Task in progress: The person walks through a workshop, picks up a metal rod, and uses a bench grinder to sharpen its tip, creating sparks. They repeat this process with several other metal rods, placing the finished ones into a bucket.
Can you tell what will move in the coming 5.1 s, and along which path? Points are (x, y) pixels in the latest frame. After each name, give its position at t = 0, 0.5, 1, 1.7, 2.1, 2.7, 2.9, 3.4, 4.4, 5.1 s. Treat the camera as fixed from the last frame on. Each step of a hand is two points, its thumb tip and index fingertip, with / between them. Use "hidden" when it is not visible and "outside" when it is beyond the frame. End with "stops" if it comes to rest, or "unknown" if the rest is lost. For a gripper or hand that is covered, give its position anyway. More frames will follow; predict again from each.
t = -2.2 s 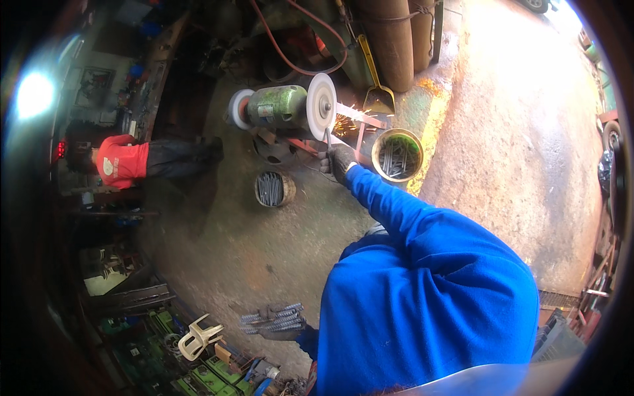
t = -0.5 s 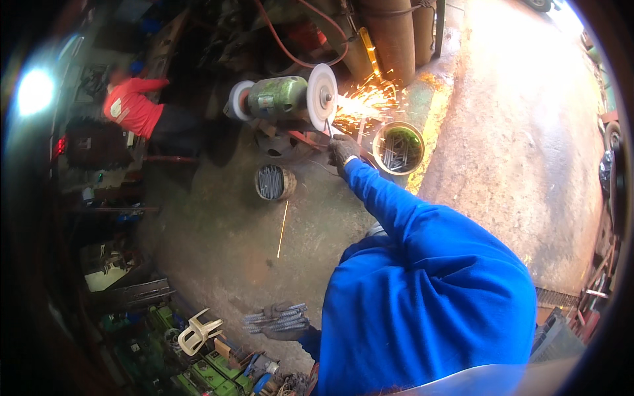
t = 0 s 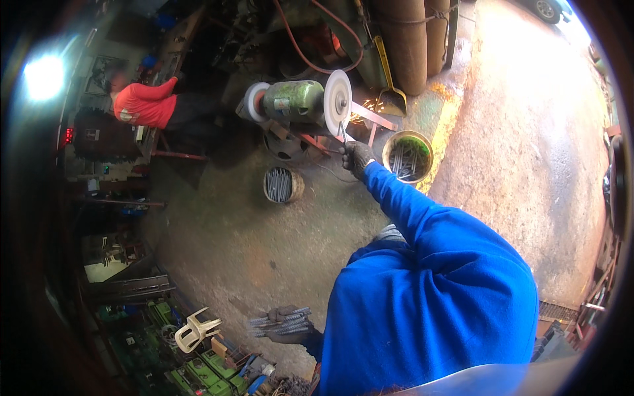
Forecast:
bundle of ribbed metal rods: (279, 323) (282, 320) (282, 316) (283, 315) (282, 315) (282, 317) (284, 318) (284, 318) (285, 310) (290, 309)
left hand: (266, 324)/(262, 319) (267, 323)/(259, 311) (266, 319)/(261, 310) (267, 317)/(263, 310) (267, 318)/(262, 310) (266, 322)/(263, 310) (268, 323)/(263, 310) (269, 323)/(263, 310) (270, 312)/(264, 306) (275, 315)/(270, 303)
right hand: (347, 146)/(345, 144) (343, 149)/(342, 147) (346, 153)/(344, 149) (347, 144)/(343, 145) (340, 148)/(336, 149) (343, 143)/(341, 141) (342, 144)/(340, 143) (343, 145)/(343, 143) (347, 145)/(343, 144) (362, 154)/(363, 150)

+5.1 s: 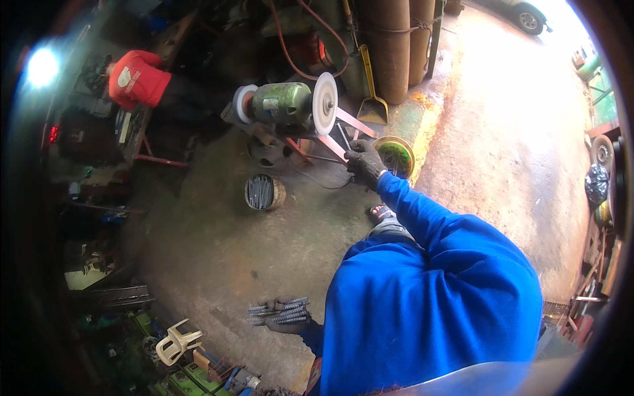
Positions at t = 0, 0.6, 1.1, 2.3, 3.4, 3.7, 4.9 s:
short metal rod: (344, 137) (358, 154) (333, 138) (329, 139) (337, 129) stops
bundle of ribbed metal rods: (278, 312) (283, 307) (271, 305) (273, 297) (280, 304) stops
left hand: (263, 319)/(257, 306) (271, 308)/(261, 299) (255, 309)/(247, 297) (255, 303)/(245, 291) (263, 310)/(258, 298) (263, 313)/(257, 302) (267, 313)/(263, 300)
right hand: (350, 153)/(350, 150) (364, 169)/(361, 163) (335, 145)/(332, 145) (331, 146)/(329, 149) (349, 135)/(348, 132) (349, 130)/(349, 125) (348, 129)/(349, 127)

